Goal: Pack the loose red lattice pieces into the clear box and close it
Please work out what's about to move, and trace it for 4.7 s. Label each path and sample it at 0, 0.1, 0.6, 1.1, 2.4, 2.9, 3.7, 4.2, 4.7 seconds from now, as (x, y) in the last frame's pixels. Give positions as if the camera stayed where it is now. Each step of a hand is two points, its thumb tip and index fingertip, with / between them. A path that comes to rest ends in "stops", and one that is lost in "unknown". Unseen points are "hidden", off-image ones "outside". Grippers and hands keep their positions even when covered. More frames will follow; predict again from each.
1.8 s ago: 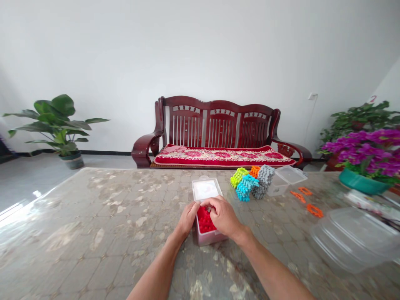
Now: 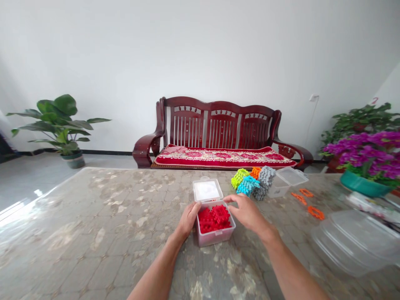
left hand: (201, 201)/(206, 210) (201, 201)/(207, 209) (201, 201)/(207, 209) (201, 201)/(205, 211) (200, 200)/(204, 211) (200, 200)/(204, 211) (201, 200)/(207, 209) (202, 200)/(206, 195) (196, 200)/(205, 202)
right hand: (230, 206)/(222, 201) (230, 209)/(222, 203) (224, 220)/(213, 208) (223, 216)/(212, 208) (216, 211)/(208, 215) (220, 214)/(208, 218) (223, 208)/(214, 210) (228, 210)/(225, 209) (227, 211)/(223, 211)

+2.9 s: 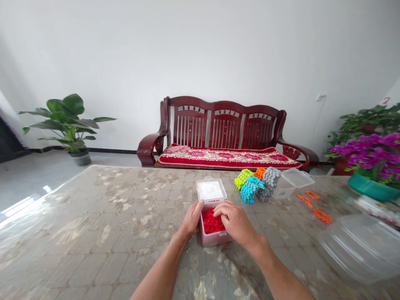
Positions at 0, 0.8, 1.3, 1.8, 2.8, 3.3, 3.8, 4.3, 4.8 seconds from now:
left hand: (204, 200)/(208, 211) (205, 200)/(211, 209) (206, 200)/(210, 195) (200, 200)/(209, 202) (211, 211)/(208, 209) (212, 211)/(208, 210) (212, 211)/(209, 207) (211, 208)/(209, 202) (215, 243)/(204, 195)
right hand: (224, 214)/(212, 219) (227, 209)/(218, 211) (232, 210)/(229, 210) (231, 212)/(227, 212) (220, 246)/(216, 212) (218, 246)/(216, 210) (215, 242)/(216, 211) (226, 244)/(229, 204) (241, 234)/(235, 214)

